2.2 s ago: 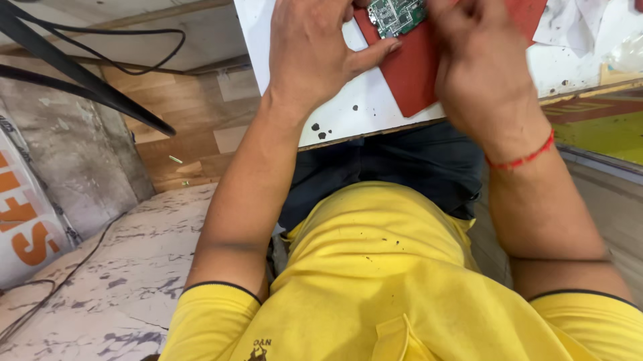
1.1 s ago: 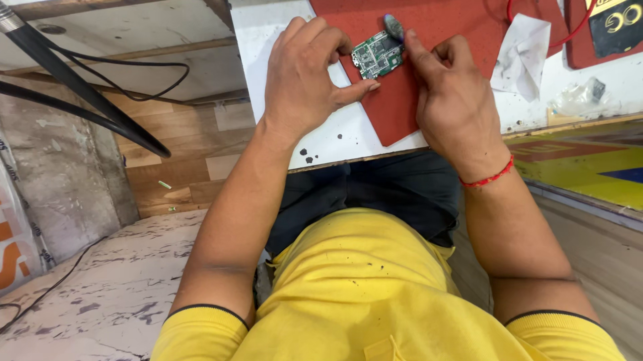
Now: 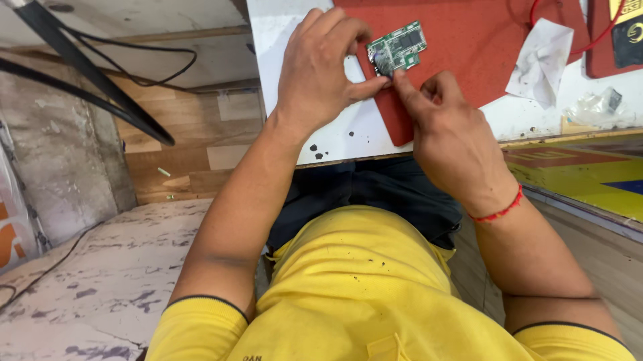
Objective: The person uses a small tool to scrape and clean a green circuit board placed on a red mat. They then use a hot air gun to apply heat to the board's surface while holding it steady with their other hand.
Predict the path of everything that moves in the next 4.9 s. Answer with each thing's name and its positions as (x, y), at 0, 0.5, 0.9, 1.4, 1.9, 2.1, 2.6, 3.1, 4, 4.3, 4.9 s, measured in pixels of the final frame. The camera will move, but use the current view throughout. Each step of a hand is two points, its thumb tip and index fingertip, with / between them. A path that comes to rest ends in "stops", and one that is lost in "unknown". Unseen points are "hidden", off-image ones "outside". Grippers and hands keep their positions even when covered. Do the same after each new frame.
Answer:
purple toothbrush: (387, 66) (379, 44) (414, 24) (412, 17) (405, 43) (417, 26) (415, 14) (401, 29) (419, 20) (418, 28) (412, 35)
green circuit board: (397, 49) (400, 41) (400, 43) (394, 38) (398, 35) (399, 36) (399, 38) (394, 38) (391, 41) stops
left hand: (383, 81)/(364, 41) (378, 78)/(366, 26) (383, 74)/(366, 41) (383, 69)/(360, 39) (386, 66)/(361, 39) (386, 66)/(361, 39) (386, 69)/(369, 33) (382, 71)/(364, 37) (377, 74)/(358, 43) (377, 78)/(361, 42) (376, 75)/(364, 42)
right hand: (426, 97)/(400, 58) (407, 90)/(392, 49) (442, 87)/(415, 44) (444, 72)/(417, 35) (438, 86)/(418, 41) (435, 87)/(415, 46) (449, 64)/(415, 34) (454, 66)/(414, 43) (433, 76)/(423, 38) (431, 76)/(427, 45) (440, 87)/(412, 49)

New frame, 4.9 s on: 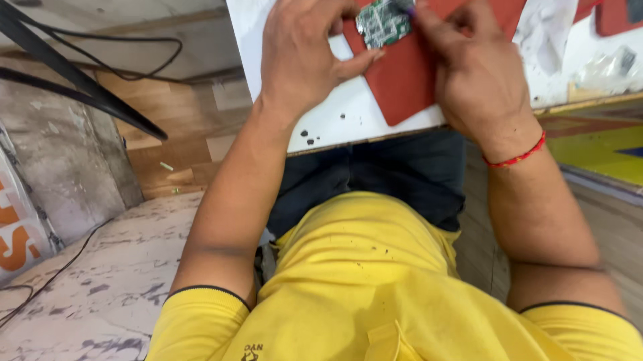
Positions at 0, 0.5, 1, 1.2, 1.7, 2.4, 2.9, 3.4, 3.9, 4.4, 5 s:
purple toothbrush: (405, 7) (379, 37) (369, 46) (381, 37) (377, 46) (376, 36) (373, 38) (383, 29) (390, 15) (404, 5) outside
green circuit board: (385, 20) (391, 18) (390, 17) (389, 20) (388, 23) (384, 30) (388, 21) (392, 15) (396, 6) (397, 7) (372, 9)
left hand: (370, 54)/(354, 20) (379, 55)/(356, 24) (371, 57)/(355, 23) (374, 57)/(355, 25) (371, 59)/(355, 27) (368, 63)/(348, 29) (370, 59)/(350, 28) (376, 54)/(351, 26) (382, 45)/(358, 12) (384, 43)/(365, 11) (362, 47)/(336, 8)
right hand: (438, 62)/(405, 23) (442, 59)/(405, 29) (439, 55)/(398, 21) (444, 60)/(408, 27) (440, 58)/(404, 24) (435, 64)/(402, 30) (434, 62)/(400, 29) (436, 61)/(403, 23) (442, 53)/(410, 10) (443, 49)/(412, 9) (436, 13)/outside

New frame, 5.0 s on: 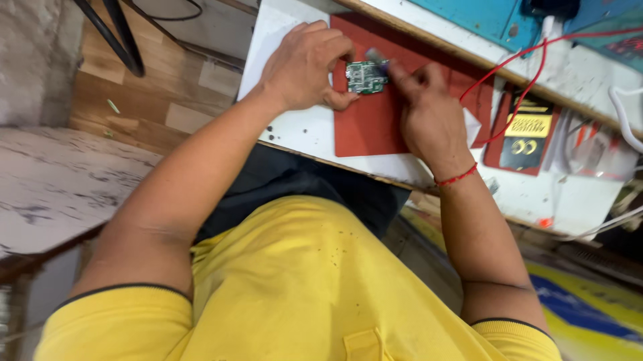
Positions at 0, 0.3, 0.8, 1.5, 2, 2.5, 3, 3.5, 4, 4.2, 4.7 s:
purple toothbrush: (380, 62) (378, 66) (382, 80) (371, 74) (390, 100) (397, 85) (395, 80) (388, 89) (393, 105) (394, 106) (400, 87)
green circuit board: (368, 77) (360, 80) (364, 89) (376, 89) (376, 96) (373, 94) (369, 95) (376, 97) (381, 103) (384, 101) (380, 94)
left hand: (350, 99)/(344, 63) (340, 100)/(334, 65) (345, 108)/(340, 75) (358, 109)/(354, 74) (357, 118)/(355, 79) (356, 117)/(349, 82) (353, 114)/(348, 86) (360, 117)/(355, 87) (362, 126)/(358, 92) (366, 125)/(362, 89) (362, 114)/(351, 84)
right hand: (408, 102)/(387, 69) (399, 114)/(372, 81) (392, 129)/(375, 93) (385, 129)/(373, 93) (399, 144)/(387, 105) (402, 137)/(390, 100) (394, 129)/(386, 94) (392, 142)/(385, 103) (388, 157)/(387, 115) (390, 155)/(390, 116) (411, 135)/(394, 95)

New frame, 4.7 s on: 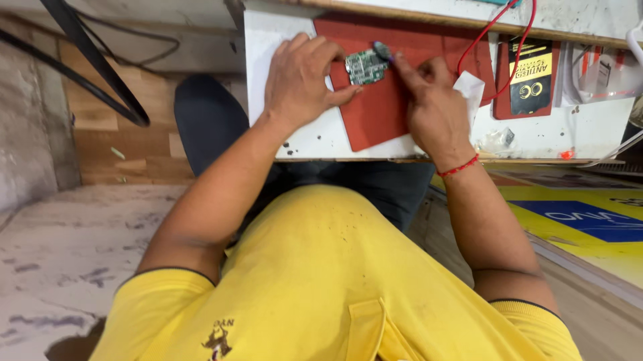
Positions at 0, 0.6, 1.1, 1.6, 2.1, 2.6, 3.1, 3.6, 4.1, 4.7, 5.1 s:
purple toothbrush: (386, 53) (355, 84) (363, 83) (360, 82) (353, 89) (362, 76) (365, 72) (363, 67) (366, 70) (370, 56) (374, 74)
right hand: (408, 99)/(382, 63) (391, 114)/(371, 81) (382, 113)/(370, 78) (393, 120)/(376, 82) (382, 126)/(372, 89) (383, 116)/(370, 81) (383, 112)/(372, 75) (382, 106)/(368, 71) (384, 107)/(374, 71) (388, 105)/(384, 67) (391, 112)/(383, 74)

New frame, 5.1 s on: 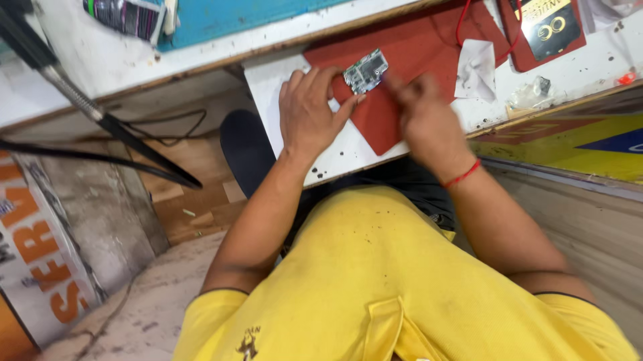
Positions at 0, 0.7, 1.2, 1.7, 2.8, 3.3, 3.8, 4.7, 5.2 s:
purple toothbrush: (379, 74) (360, 114) (345, 131) (345, 100) (340, 96) (351, 79) (354, 78) (360, 92) (352, 90)
green circuit board: (366, 72) (361, 69) (361, 69) (359, 72) (364, 66) (363, 61) (362, 59) (361, 64) (364, 66)
left hand: (361, 98)/(342, 75) (357, 121)/(364, 118) (337, 157)/(344, 130) (330, 140)/(334, 105) (330, 135)/(332, 101) (334, 122)/(338, 88) (329, 116)/(334, 80) (330, 122)/(340, 91) (328, 127)/(338, 91)
right hand: (407, 103)/(387, 72) (381, 118)/(377, 84) (386, 97)/(379, 73) (373, 87)/(374, 48) (382, 76)/(383, 43) (380, 72)/(381, 40) (384, 64)/(379, 37) (384, 62)/(379, 39) (387, 66)/(380, 44)

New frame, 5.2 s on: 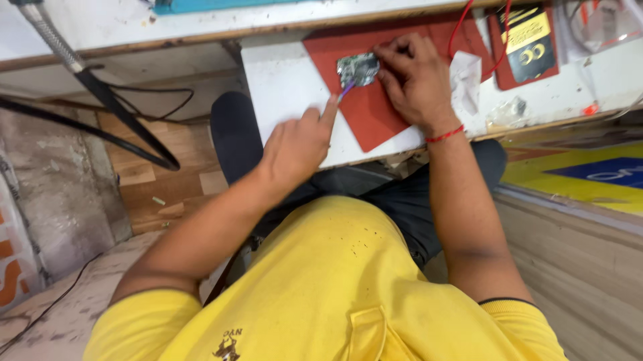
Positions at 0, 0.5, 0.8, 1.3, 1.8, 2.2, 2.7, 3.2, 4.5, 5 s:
purple toothbrush: (345, 91) (341, 73) (330, 89) (334, 101) (328, 84) (327, 75) (330, 91) (337, 88) (324, 78) (326, 74)
left hand: (317, 125)/(331, 91) (323, 122)/(329, 88) (313, 130)/(321, 98) (312, 138)/(319, 107) (311, 126)/(318, 92) (310, 128)/(313, 99) (313, 129)/(318, 96) (317, 127)/(321, 95) (302, 120)/(310, 86) (310, 122)/(313, 87)
right hand: (380, 72)/(375, 51) (377, 70)/(372, 50) (368, 87)/(367, 55) (364, 93)/(364, 56) (355, 86)/(366, 54) (356, 85)/(366, 54) (359, 85)/(366, 55) stops

